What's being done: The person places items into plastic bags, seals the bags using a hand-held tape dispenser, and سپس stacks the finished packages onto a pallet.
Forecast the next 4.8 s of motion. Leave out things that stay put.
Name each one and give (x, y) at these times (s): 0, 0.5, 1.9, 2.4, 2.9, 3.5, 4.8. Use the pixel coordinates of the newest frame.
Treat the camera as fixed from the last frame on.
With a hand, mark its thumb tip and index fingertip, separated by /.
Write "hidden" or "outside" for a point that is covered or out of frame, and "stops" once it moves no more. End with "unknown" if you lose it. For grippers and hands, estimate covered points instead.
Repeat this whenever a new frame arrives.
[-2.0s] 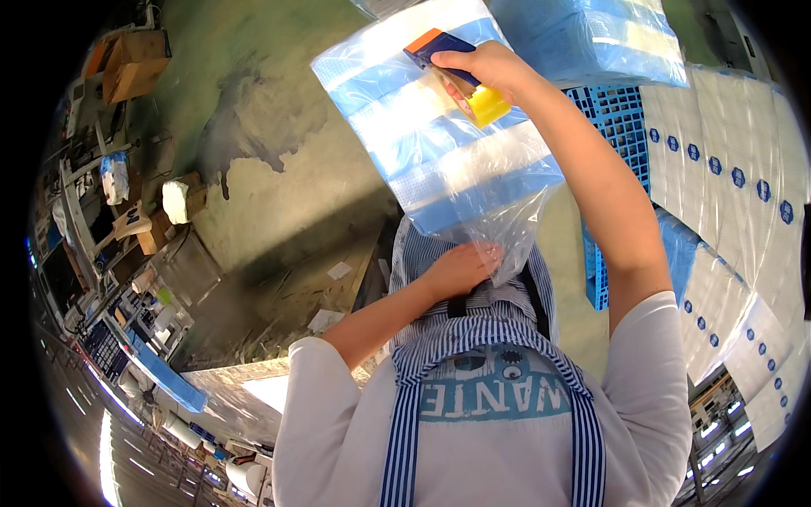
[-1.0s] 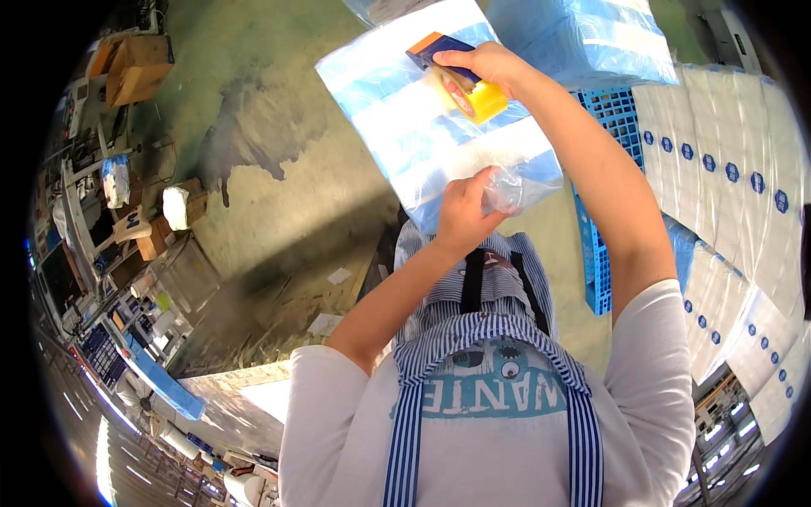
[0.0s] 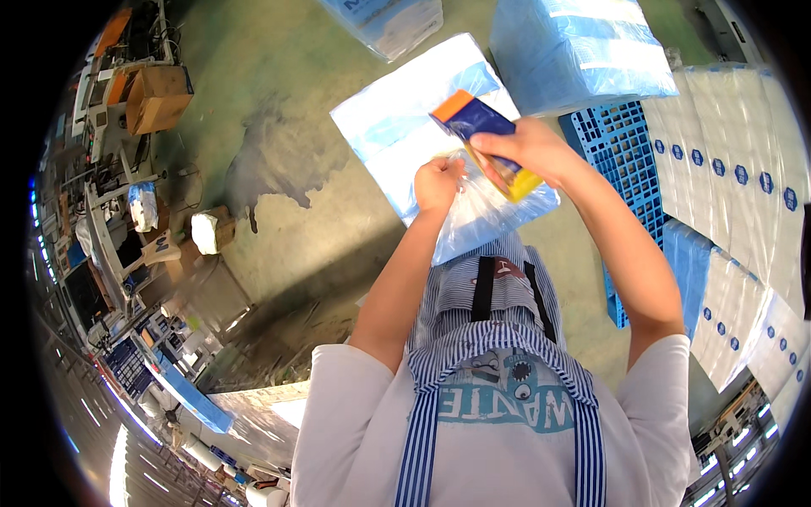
orange and blue tape dispenser: (484, 139) (567, 304) (545, 267) (446, 216) (425, 167) (437, 173) (510, 296)
blue and white tissue packs in clear plastic bag: (431, 142) (448, 148) stops
left hand: (461, 161)/(463, 175) (456, 150)/(453, 164) (546, 224)/(543, 229) (430, 160)/(438, 170) (362, 53)/(366, 56) (410, 95)/(400, 97) (462, 306)/(462, 300)
right hand: (478, 147)/(490, 160) (562, 316)/(569, 322) (537, 304)/(557, 276) (438, 259)/(460, 228) (413, 204)/(449, 185) (428, 201)/(454, 201) (506, 321)/(510, 316)

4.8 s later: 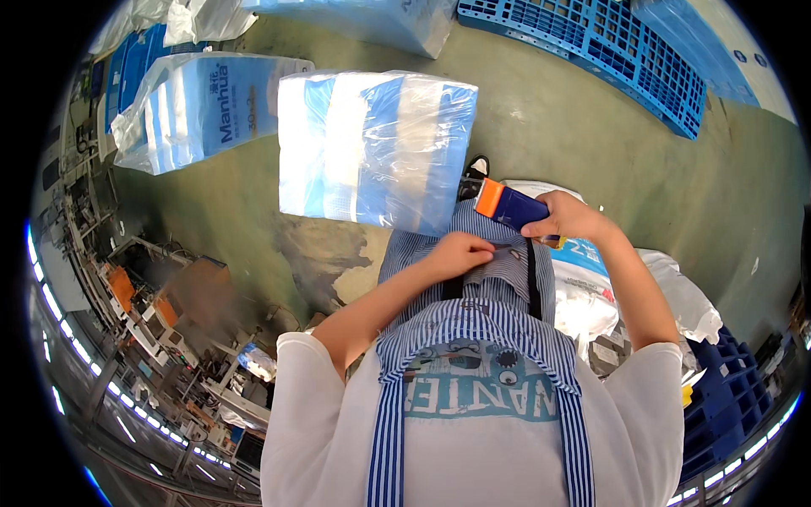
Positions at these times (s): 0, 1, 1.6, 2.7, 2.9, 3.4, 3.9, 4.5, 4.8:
orange and blue tape dispenser: (514, 209) (522, 212) (509, 196) (475, 216) (438, 222) (399, 185) (413, 181) (412, 187) (400, 275)
left hand: (487, 252)/(487, 245) (375, 152)/(352, 137) (435, 178)/(418, 141) (464, 173)/(472, 176) (425, 182)/(434, 183) (416, 44)/(415, 45) (445, 72)/(437, 61) (459, 115)/(459, 78) (459, 111)/(460, 71)
right hand: (527, 236)/(535, 225) (545, 240)/(552, 222) (521, 214)/(539, 205) (470, 250)/(490, 229) (431, 254)/(459, 231) (376, 209)/(410, 209) (391, 199)/(418, 214) (392, 207)/(421, 216) (386, 295)/(405, 295)

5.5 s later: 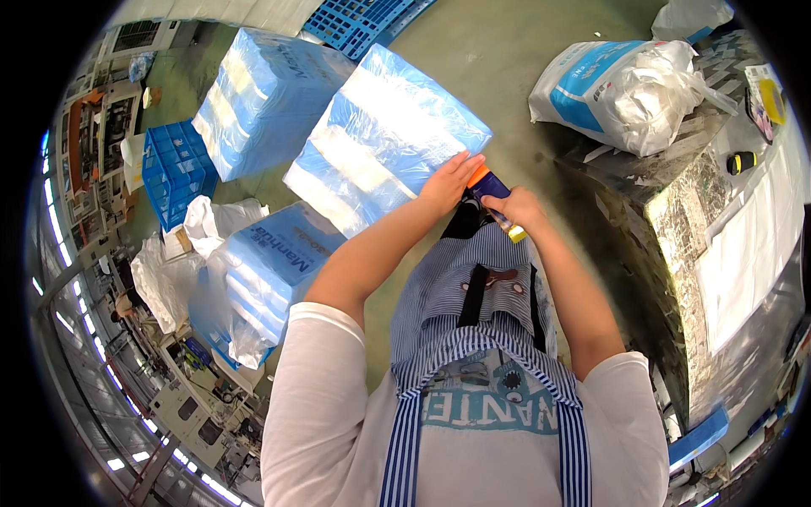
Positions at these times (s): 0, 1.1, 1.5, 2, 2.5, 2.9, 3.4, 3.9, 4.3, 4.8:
orange and blue tape dispenser: (493, 196) (391, 219) (334, 217) (324, 198) (349, 205) (351, 202) (357, 204) (471, 258) (452, 228) (491, 262)
left hand: (457, 190)/(474, 165) (364, 178)/(379, 175) (314, 188)/(328, 181) (286, 128)/(290, 130) (336, 125)/(338, 130) (331, 118)/(337, 128) (348, 124)/(326, 114) (359, 142)/(344, 124) (420, 234)/(432, 214) (451, 266)/(453, 257)
right hand: (484, 204)/(504, 212) (392, 249)/(419, 228) (340, 247)/(364, 220) (333, 228)/(358, 208) (348, 235)/(385, 216) (357, 232)/(386, 215) (368, 230)/(397, 219) (470, 277)/(494, 276) (450, 240)/(469, 242) (486, 279)/(512, 275)

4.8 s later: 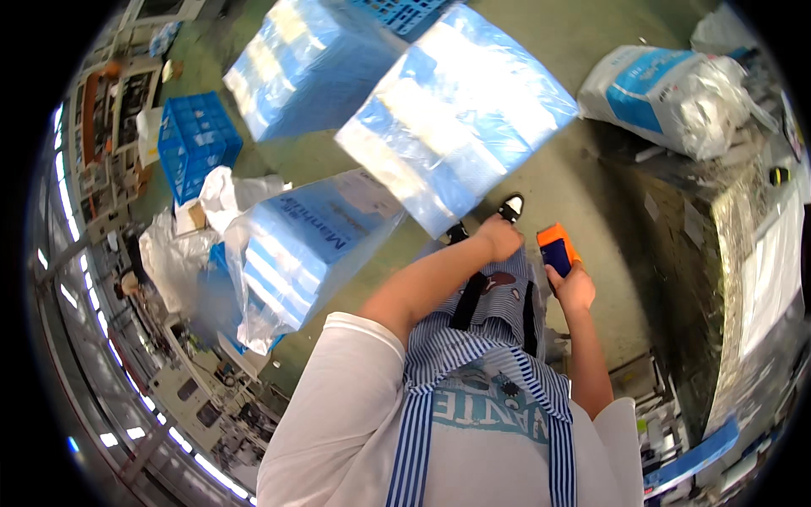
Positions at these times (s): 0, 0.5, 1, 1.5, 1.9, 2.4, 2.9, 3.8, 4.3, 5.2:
orange and blue tape dispenser: (556, 251) (473, 142) (427, 170) stops
left hand: (511, 252)/(512, 244) (325, 297)/(324, 292) (258, 297)/(255, 298) (254, 322)/(254, 327) (246, 325)/(245, 326) (272, 298)/(272, 298) (267, 278)/(268, 280) (253, 282)/(252, 279) (288, 286)/(285, 280) (279, 275)/(266, 272)
right hand: (548, 269)/(573, 267) (486, 171)/(491, 143) (295, 203)/(290, 184) (281, 174)/(286, 171) (288, 166)/(295, 159) (290, 229)/(289, 222) (285, 264)/(277, 259) (292, 282)/(276, 269) (303, 273)/(285, 257) (297, 250)/(285, 228)

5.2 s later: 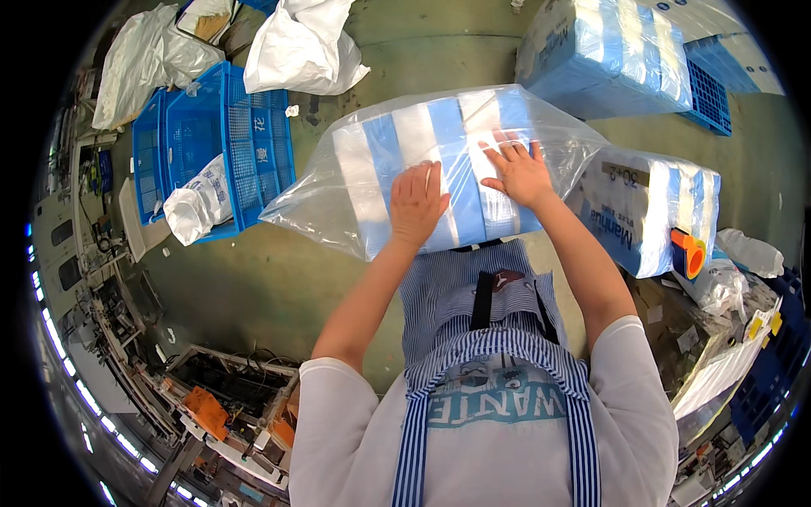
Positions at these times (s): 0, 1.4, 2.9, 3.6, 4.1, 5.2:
orange and blue tape dispenser: (688, 253) (688, 253) (688, 253) (686, 246) (625, 213) (434, 159)
left hand: (442, 193)/(436, 176) (414, 195)/(418, 191) (421, 207)/(424, 194) (414, 214)/(411, 195) (424, 218)/(418, 197) (413, 114)/(412, 108)
right hand: (484, 182)/(483, 143) (479, 182)/(476, 147) (473, 191)/(468, 148) (669, 265)/(691, 257) (597, 232)/(610, 223) (437, 185)/(448, 174)

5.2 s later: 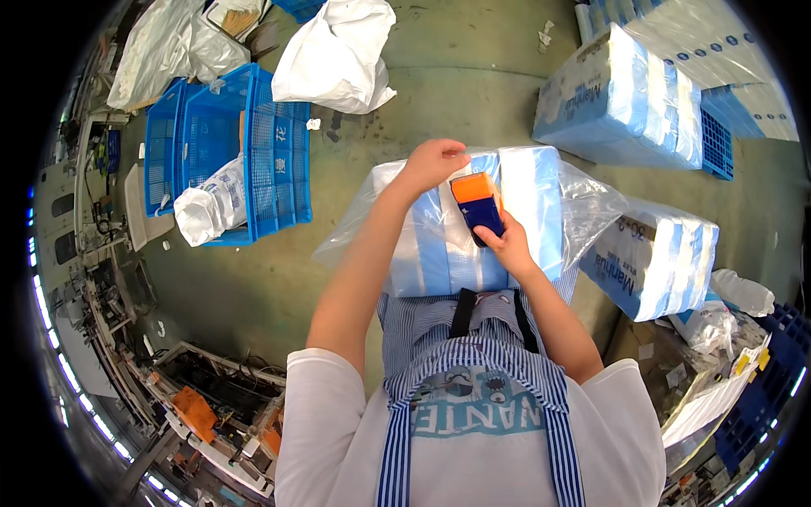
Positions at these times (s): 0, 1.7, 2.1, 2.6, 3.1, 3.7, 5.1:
orange and blue tape dispenser: (479, 208) (491, 231) (478, 244) (472, 317) (480, 341) (477, 345) (441, 239)
left hand: (465, 162)/(462, 154) (444, 240)/(432, 213) (438, 210)/(429, 204) (439, 204)/(427, 204) (431, 201)/(422, 197) (461, 286)/(465, 277) (350, 243)/(341, 236)
right hand: (476, 229)/(484, 218) (491, 221)/(491, 241) (484, 227)/(485, 245) (479, 322)/(486, 325) (475, 337)/(480, 342) (476, 320)/(471, 327) (471, 254)/(476, 227)

